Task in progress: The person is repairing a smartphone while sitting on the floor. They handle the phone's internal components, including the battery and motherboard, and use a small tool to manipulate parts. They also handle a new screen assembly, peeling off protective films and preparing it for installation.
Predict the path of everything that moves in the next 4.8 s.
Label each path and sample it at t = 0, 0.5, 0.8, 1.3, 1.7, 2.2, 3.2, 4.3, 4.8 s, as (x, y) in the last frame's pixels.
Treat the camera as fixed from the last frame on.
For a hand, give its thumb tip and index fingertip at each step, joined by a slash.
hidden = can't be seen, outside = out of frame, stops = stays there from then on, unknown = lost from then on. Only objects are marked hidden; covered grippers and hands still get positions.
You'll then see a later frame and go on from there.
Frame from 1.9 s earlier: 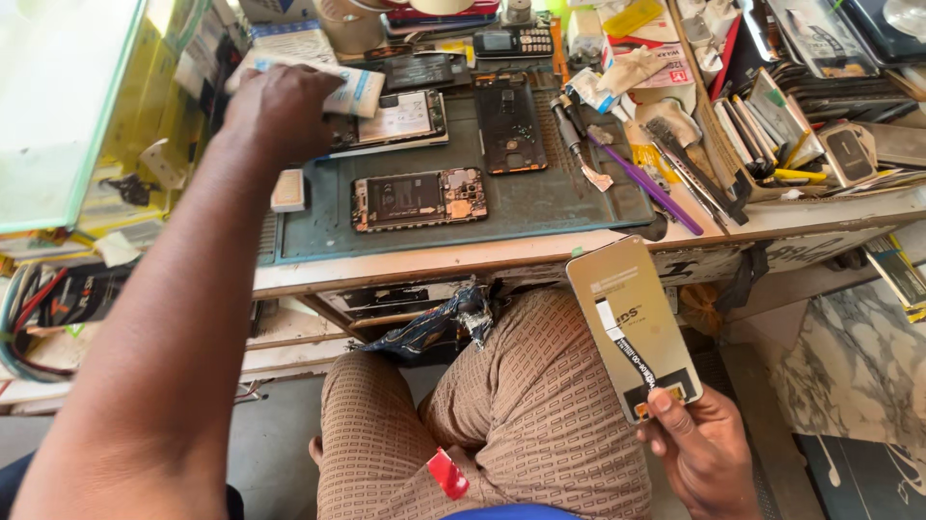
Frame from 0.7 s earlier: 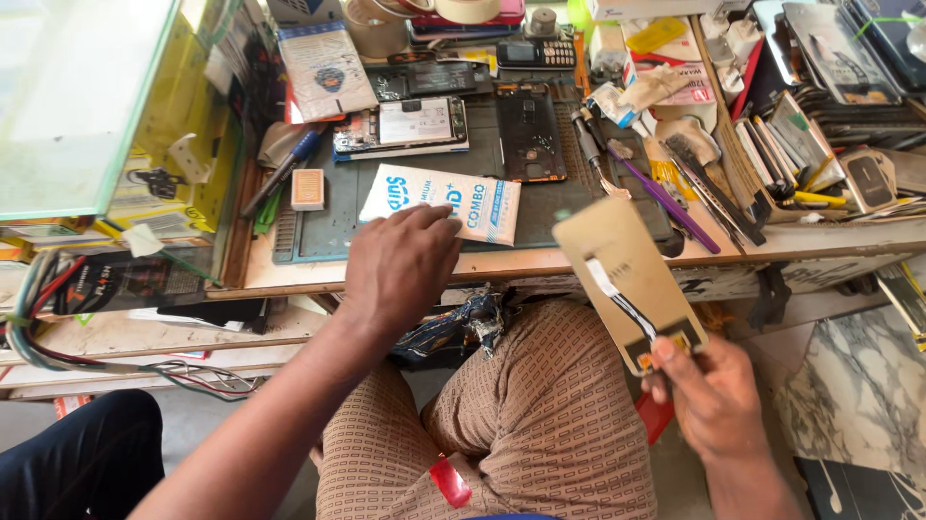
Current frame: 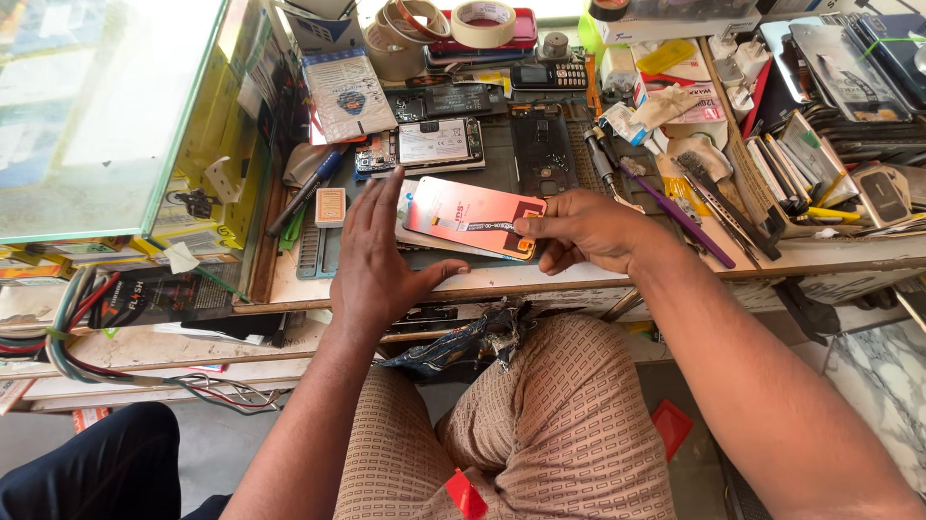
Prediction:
thin roll of amber tape: (415, 20) (415, 20) (415, 20) (415, 20) (415, 20) (415, 20) (415, 16) (561, 350) (539, 428)
left hand: (465, 271)/(393, 166) (466, 265)/(405, 188) (466, 261)/(407, 200) (462, 256)/(408, 204) (463, 253)/(407, 206) (462, 253)/(406, 210) (471, 254)/(407, 198) (499, 373)/(503, 333) (519, 402)/(535, 394)
right hand: (521, 223)/(520, 238) (518, 205)/(546, 241) (529, 196)/(552, 238) (533, 223)/(546, 229) (535, 221)/(549, 227) (538, 222)/(553, 228) (427, 47)/(428, 39) (601, 345)/(602, 317) (584, 429)/(578, 405)

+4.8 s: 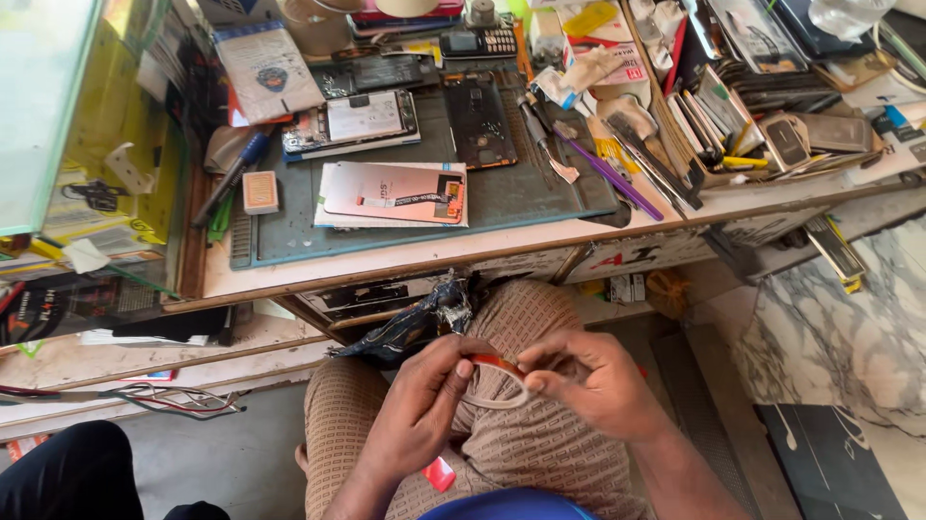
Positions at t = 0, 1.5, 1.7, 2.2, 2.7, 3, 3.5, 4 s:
thin roll of amber tape: (492, 380) (486, 358) (488, 358) (486, 366) (491, 372) (495, 375) (502, 380) (511, 386)
left hand: (470, 357)/(487, 349) (509, 404)/(508, 387) (509, 405)/(509, 389) (507, 399)/(499, 390) (521, 430)/(507, 418) (531, 461)/(521, 446) (528, 480)/(527, 459) (531, 459)/(527, 435)
right hand: (537, 378)/(531, 357) (530, 379)/(528, 355) (535, 377)/(531, 357) (544, 410)/(551, 403) (602, 440)/(615, 432) (662, 484)/(671, 473) (667, 512)/(672, 499) (642, 478)/(677, 463)

